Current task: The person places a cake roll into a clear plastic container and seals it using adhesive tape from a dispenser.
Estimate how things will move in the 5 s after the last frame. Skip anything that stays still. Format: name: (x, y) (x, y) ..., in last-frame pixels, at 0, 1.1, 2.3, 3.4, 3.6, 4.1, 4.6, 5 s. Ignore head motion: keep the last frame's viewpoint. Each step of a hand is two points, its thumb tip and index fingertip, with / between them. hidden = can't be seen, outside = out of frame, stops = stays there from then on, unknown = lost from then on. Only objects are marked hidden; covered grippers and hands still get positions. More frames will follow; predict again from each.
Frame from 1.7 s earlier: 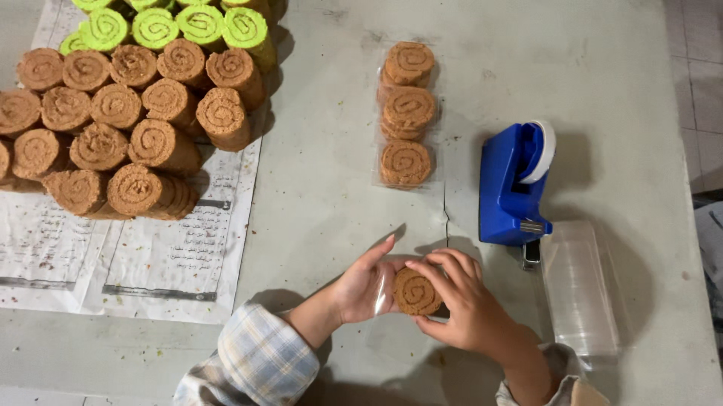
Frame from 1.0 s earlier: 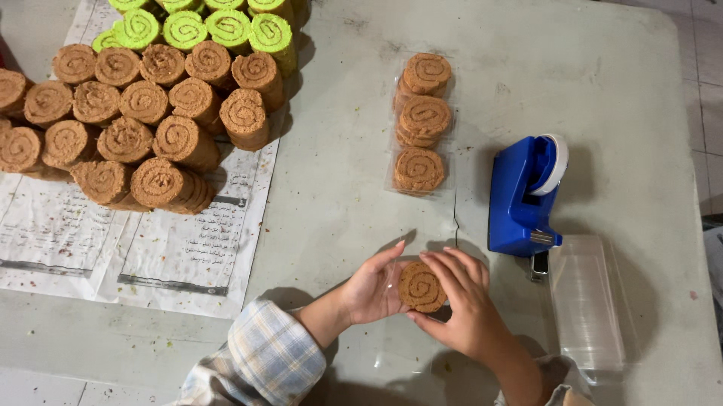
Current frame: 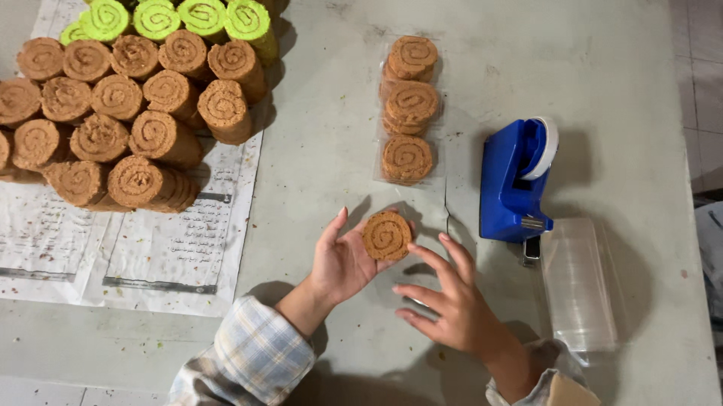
brown cake roll slice: (386, 236) (405, 274) (401, 257) (421, 262) (420, 264) (415, 259) stops
clear plastic wrapper: (384, 238) (399, 272) (405, 255) (420, 262) (417, 264) (414, 262) stops
left hand: (346, 210)/(397, 210) (361, 217)/(420, 235) (400, 259)/(413, 220) (396, 251)/(413, 235) (416, 263)/(422, 245) (416, 259)/(417, 245) (421, 265)/(421, 244) (420, 264)/(418, 243)
right hand: (395, 311)/(398, 293) (401, 302)/(415, 240) (422, 267)/(450, 226) (431, 260)/(429, 247) (423, 262)/(425, 252) (433, 254)/(431, 241) (427, 258)/(431, 242) (427, 257)/(431, 242)

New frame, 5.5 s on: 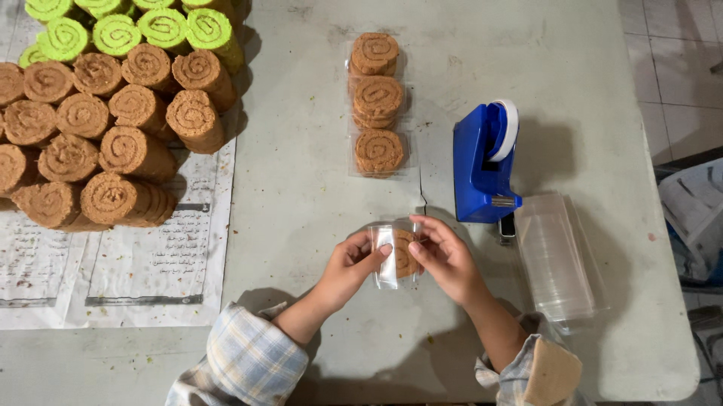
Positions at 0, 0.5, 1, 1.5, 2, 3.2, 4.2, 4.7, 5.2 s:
brown cake roll slice: (398, 253) (377, 247) (387, 249) (390, 250) (378, 240) (389, 248) (388, 253) (389, 254) (396, 255)
clear plastic wrapper: (395, 254) (381, 248) (384, 249) (387, 250) (379, 240) (384, 250) (387, 253) (389, 252) (396, 253)
left hand: (392, 248)/(394, 243) (344, 220)/(389, 225) (346, 221)/(396, 221) (345, 222)/(397, 223) (326, 220)/(382, 212) (350, 232)/(393, 219) (378, 239)/(385, 237) (379, 242)/(383, 237) (404, 256)/(402, 249)
right hand: (412, 246)/(412, 218) (430, 241)/(411, 221) (378, 276)/(397, 225) (381, 275)/(399, 229) (457, 225)/(450, 205) (399, 250)/(399, 238) (390, 258)/(398, 251) (388, 258)/(394, 250) (400, 258)/(406, 247)

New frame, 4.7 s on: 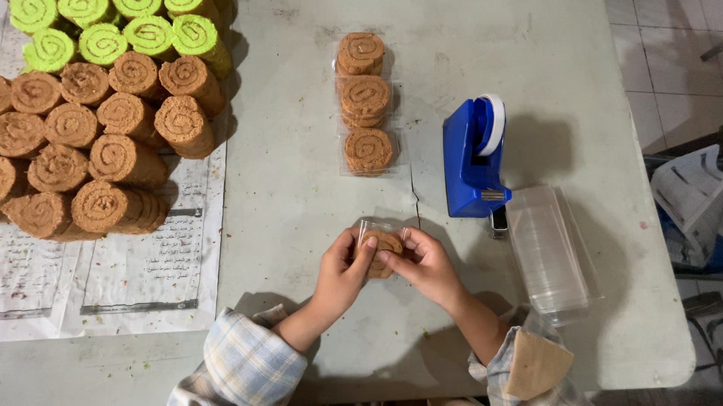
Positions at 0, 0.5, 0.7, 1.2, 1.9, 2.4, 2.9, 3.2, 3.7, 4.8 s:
left hand: (370, 239)/(375, 235) (395, 252)/(393, 246) (388, 248)/(387, 242) stops
right hand: (380, 255)/(387, 247) (393, 255)/(398, 244) (395, 252)/(397, 238) (398, 248)/(399, 237) (398, 246)/(402, 224) (397, 246)/(401, 226) (397, 249)/(401, 227) (399, 245)/(400, 226) (501, 198)/(504, 199) (500, 186)/(501, 186)

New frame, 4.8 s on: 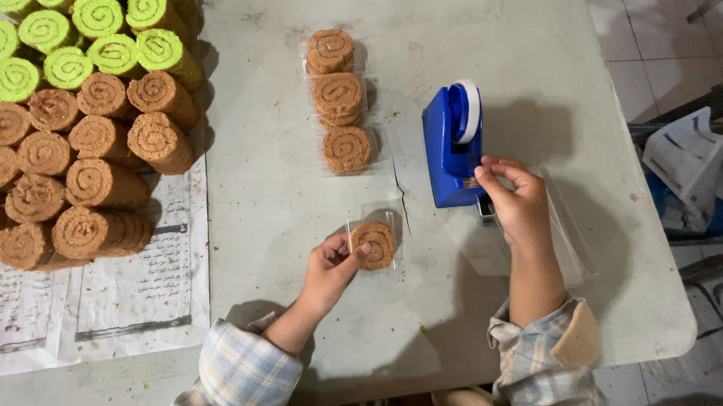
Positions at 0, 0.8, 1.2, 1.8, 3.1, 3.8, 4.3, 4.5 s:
piece of clear adhesive tape: hidden (477, 189) (474, 193) (472, 191) (464, 201) (417, 234) (410, 236) (398, 241)
right hand: (479, 170)/(481, 169) (478, 186)/(481, 185) (476, 191)/(480, 191) (472, 195)/(477, 191) (467, 209)/(471, 205) (418, 238)/(421, 238) (412, 241)/(414, 241) (401, 246)/(400, 245)

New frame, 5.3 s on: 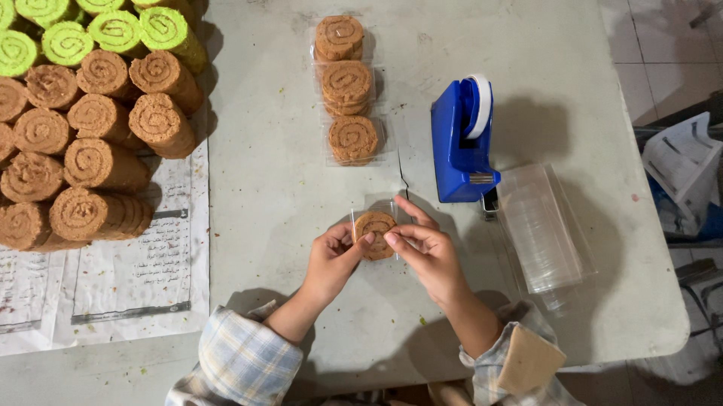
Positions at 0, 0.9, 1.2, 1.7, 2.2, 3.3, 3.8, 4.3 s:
brown cake roll slice: (375, 235) (375, 234) (375, 234) (382, 241) (383, 241) (379, 220) (379, 210) (355, 138)
clear plastic wrapper: (375, 232) (375, 231) (375, 231) (382, 239) (383, 240) (380, 220) (379, 209) (355, 138)
left hand: (379, 235)/(377, 228) (379, 235)/(377, 229) (379, 236)/(377, 229) (384, 244)/(382, 234) (382, 244)/(381, 233) (367, 232)/(363, 216) (348, 224)/(353, 206) (338, 217)/(346, 202)
right hand: (388, 240)/(386, 236) (383, 234)/(386, 227) (384, 233)/(389, 225) (389, 235)/(421, 190) (393, 233)/(413, 194) (397, 230)/(397, 209) (395, 218)/(397, 202) (372, 145)/(390, 121)

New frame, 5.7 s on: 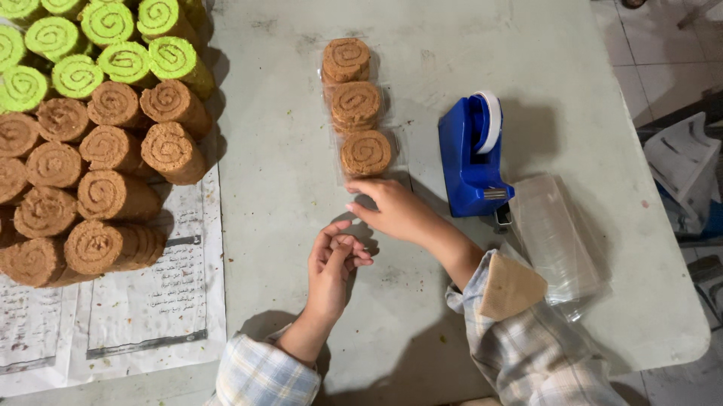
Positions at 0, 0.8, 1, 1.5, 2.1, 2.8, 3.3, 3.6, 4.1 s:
clear plastic wrapper: hidden hidden hidden hidden (554, 225) (560, 231) (403, 253) (365, 250) (380, 242)
left hand: (347, 240)/(349, 223) (347, 237)/(354, 231) (347, 238)/(354, 231) (351, 237)/(355, 232) (351, 239)/(351, 230) (349, 240)/(353, 231) (387, 271)/(413, 254) (361, 246)/(384, 237) (376, 256)/(382, 239)
right hand: (353, 205)/(344, 185) (350, 199)/(341, 175) (349, 198)/(343, 180) (377, 225)/(370, 217) (521, 262)/(545, 235) (572, 255)/(583, 238) (404, 310)/(400, 280) (399, 291)/(410, 286) (398, 272)/(396, 263)

